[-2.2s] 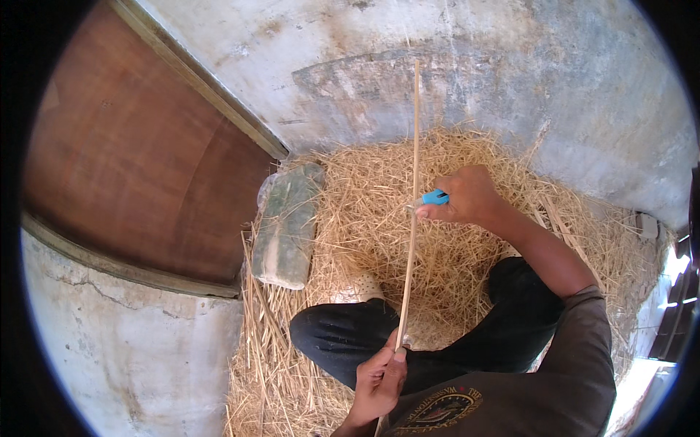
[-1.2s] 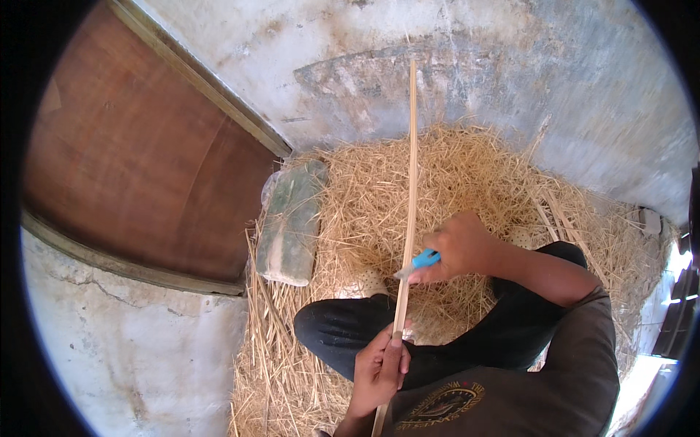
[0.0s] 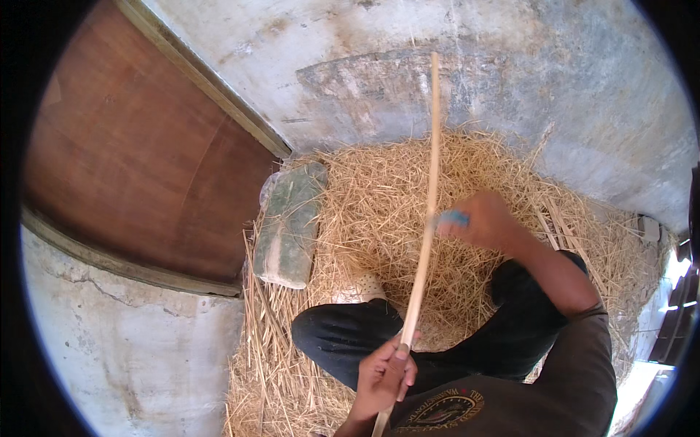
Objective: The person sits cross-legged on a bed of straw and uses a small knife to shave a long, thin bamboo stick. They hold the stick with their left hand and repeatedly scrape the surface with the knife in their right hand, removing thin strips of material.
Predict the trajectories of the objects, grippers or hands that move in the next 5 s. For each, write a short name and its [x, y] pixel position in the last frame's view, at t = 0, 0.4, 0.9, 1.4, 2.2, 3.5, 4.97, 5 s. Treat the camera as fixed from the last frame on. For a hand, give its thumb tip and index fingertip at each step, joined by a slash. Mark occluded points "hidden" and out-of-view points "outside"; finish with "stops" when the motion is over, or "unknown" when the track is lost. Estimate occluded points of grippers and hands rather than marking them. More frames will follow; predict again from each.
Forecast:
long thin bamboo stick: [424, 258] [410, 258] [414, 271] [414, 263] [416, 262] [421, 276] [426, 285] [428, 284]
small blue-handled knife: [451, 219] [423, 262] [428, 258] [436, 215] [456, 203] [483, 150] [447, 181] [448, 169]
left hand: [404, 350]/[416, 331] [401, 334]/[409, 310] [423, 352]/[411, 315] [433, 363]/[414, 313] [402, 357]/[408, 331] [396, 371]/[406, 345] [406, 363]/[412, 336] [410, 365]/[418, 339]
right hand: [437, 231]/[467, 225] [416, 273]/[449, 251] [419, 279]/[449, 255] [424, 236]/[458, 218] [438, 212]/[469, 215] [460, 158]/[489, 175] [417, 224]/[452, 222] [420, 220]/[454, 220]

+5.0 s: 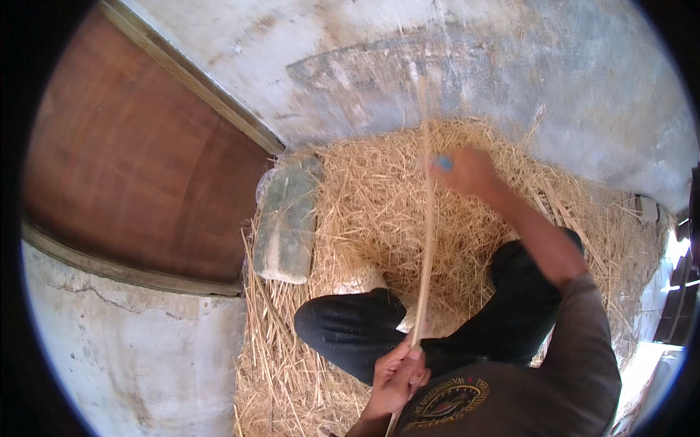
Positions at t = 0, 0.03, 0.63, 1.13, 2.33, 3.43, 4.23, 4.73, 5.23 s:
long thin bamboo stick: [427, 267] [429, 265] [407, 259] [406, 270] [414, 261] [456, 270] [405, 265] [422, 263] [416, 259]
small blue-handled knife: [442, 163] [442, 151] [419, 256] [423, 230] [426, 243] [483, 91] [420, 258] [437, 181] [433, 170]
left hand: [412, 346]/[416, 320] [416, 349]/[422, 322] [412, 346]/[403, 316] [409, 347]/[401, 316] [408, 355]/[408, 327] [428, 376]/[428, 346] [404, 340]/[407, 320] [416, 347]/[415, 322] [410, 344]/[413, 322]
right hand: [414, 207]/[449, 204] [417, 203]/[451, 202] [411, 274]/[439, 248] [411, 251]/[438, 233] [419, 260]/[448, 240] [468, 84]/[490, 112] [412, 273]/[444, 249] [424, 192]/[456, 195] [419, 183]/[453, 182]

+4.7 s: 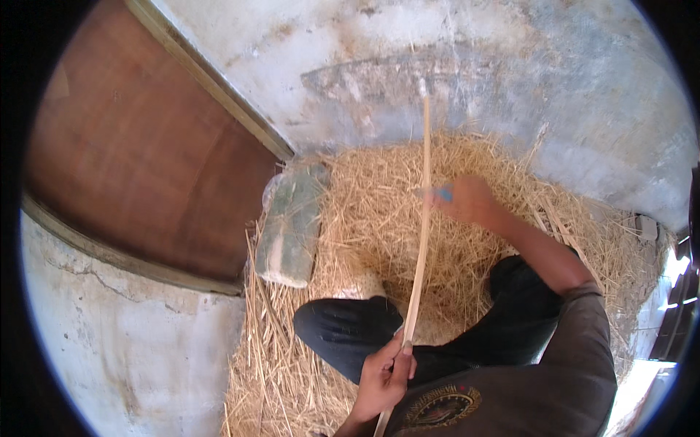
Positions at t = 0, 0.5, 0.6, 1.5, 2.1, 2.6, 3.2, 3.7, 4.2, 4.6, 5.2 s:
long thin bamboo stick: [420, 269] [414, 264] [409, 262] [405, 257] [413, 249] [454, 252] [415, 240] [408, 247] stops
small blue-handled knife: [440, 193] [436, 183] [426, 221] [430, 241] [444, 191] [491, 118] [431, 257] [423, 251] [423, 253] [421, 254] [431, 219]
left hand: [410, 348]/[411, 324] [404, 344]/[409, 324] [400, 348]/[401, 327] [398, 338]/[404, 317] [402, 343]/[406, 322] [419, 357]/[422, 341] [403, 333]/[406, 315] [399, 337]/[401, 319] [396, 334]/[404, 312] [396, 340]/[405, 321] [397, 342]/[402, 320]
right hand: [427, 203]/[456, 208] [422, 194]/[455, 195] [414, 232]/[449, 222] [417, 263]/[448, 245] [430, 213]/[461, 201] [470, 117]/[488, 140] [426, 265]/[460, 247] [414, 270]/[442, 250] [416, 277]/[444, 245] [412, 269]/[437, 247] [420, 237]/[452, 221]

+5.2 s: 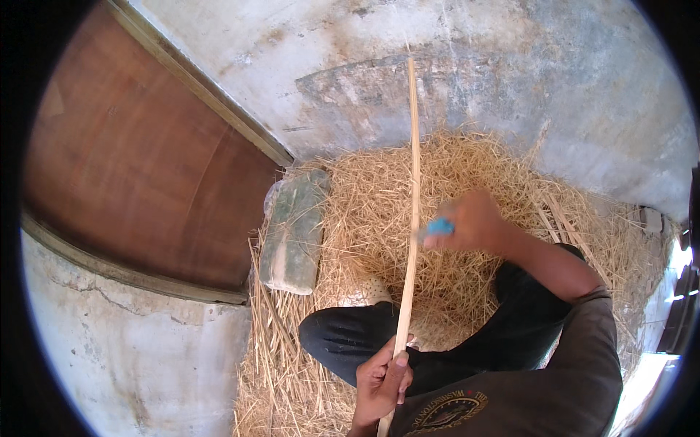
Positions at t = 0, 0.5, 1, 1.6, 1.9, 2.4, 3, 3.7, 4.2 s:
long thin bamboo stick: [411, 262] [431, 260] [441, 269] [431, 290] [411, 288] [418, 281] [417, 273] [488, 272] [417, 267]
small blue-handled knife: [436, 228] [454, 178] [467, 143] [446, 237] [426, 298] [438, 218] [434, 228] [435, 246] [436, 260]
left hand: [403, 356]/[408, 333] [414, 361]/[420, 340] [418, 373]/[427, 355] [414, 384]/[418, 366] [405, 374]/[406, 352] [411, 368]/[409, 343] [406, 372]/[409, 353] [430, 394]/[435, 373] [410, 350]/[409, 325]
right hand: [425, 248]/[458, 229] [442, 197]/[469, 176] [453, 151]/[478, 147] [507, 121]/[525, 150] [420, 312]/[452, 282] [424, 247]/[456, 234] [423, 238]/[452, 223] [511, 116]/[527, 136] [426, 277]/[457, 258]

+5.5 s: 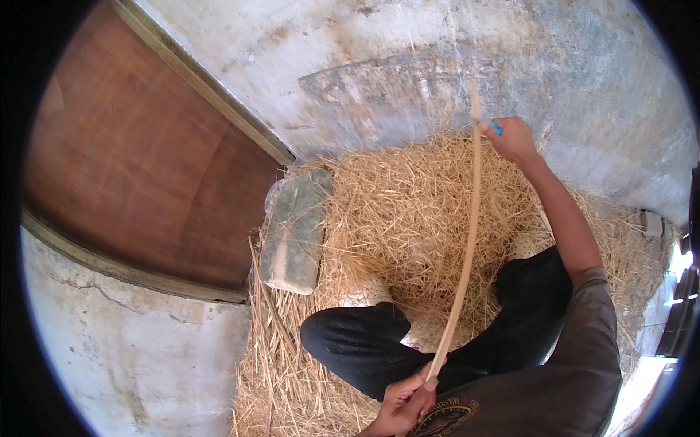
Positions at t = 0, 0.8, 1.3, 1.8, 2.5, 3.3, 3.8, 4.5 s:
long thin bamboo stick: [466, 271] [420, 259] [418, 257] [414, 271] [419, 272] [423, 274] [408, 265] [412, 266]
small blue-handled knife: [493, 127] [490, 167] [433, 264] [433, 257] [439, 242] [447, 242] [426, 274] [434, 238]
left hand: [431, 383]/[437, 359] [402, 355]/[409, 335] [411, 355]/[409, 332] [408, 361]/[399, 337] [410, 365]/[416, 363] [410, 383]/[411, 383] [400, 374]/[402, 369] [406, 373]/[408, 366]
right hand: [476, 126]/[496, 139] [467, 166]/[497, 184] [425, 283]/[457, 259] [423, 271]/[456, 257] [431, 255]/[458, 237] [439, 259]/[472, 243] [419, 291]/[450, 267] [426, 258]/[460, 237]

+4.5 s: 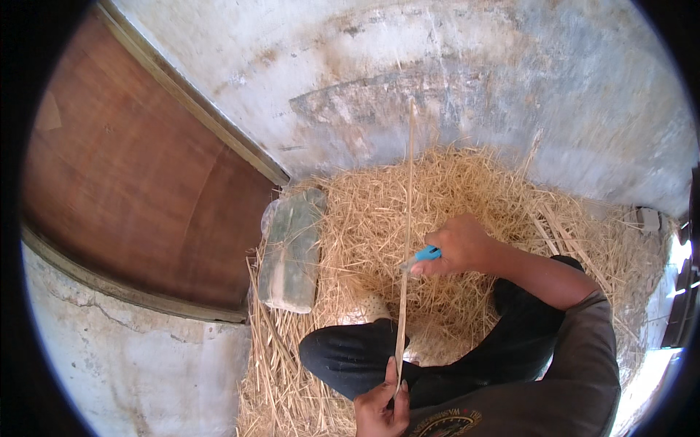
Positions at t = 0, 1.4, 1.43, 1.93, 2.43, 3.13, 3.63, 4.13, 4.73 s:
long thin bamboo stick: [404, 284] [438, 263] [438, 263] [472, 272] [404, 287] [401, 289] [407, 295] [400, 293] [386, 290]
small blue-handled knife: [424, 256] [471, 123] [472, 120] [492, 88] [473, 212] [416, 290] [422, 236] [416, 267] [411, 240]
left hand: [402, 388]/[404, 381] [406, 407]/[412, 386] [405, 407]/[413, 386] [424, 418]/[428, 400] [398, 379]/[406, 356] [394, 367]/[407, 348] [400, 374]/[412, 358] [395, 372]/[409, 357] [387, 368]/[398, 351]
right hand: [416, 275]/[450, 253] [459, 123]/[476, 136] [461, 119]/[476, 133] [484, 79]/[507, 101] [460, 221]/[484, 223] [408, 298]/[436, 273] [407, 274]/[436, 256] [409, 276]/[441, 257] [402, 265]/[434, 237]

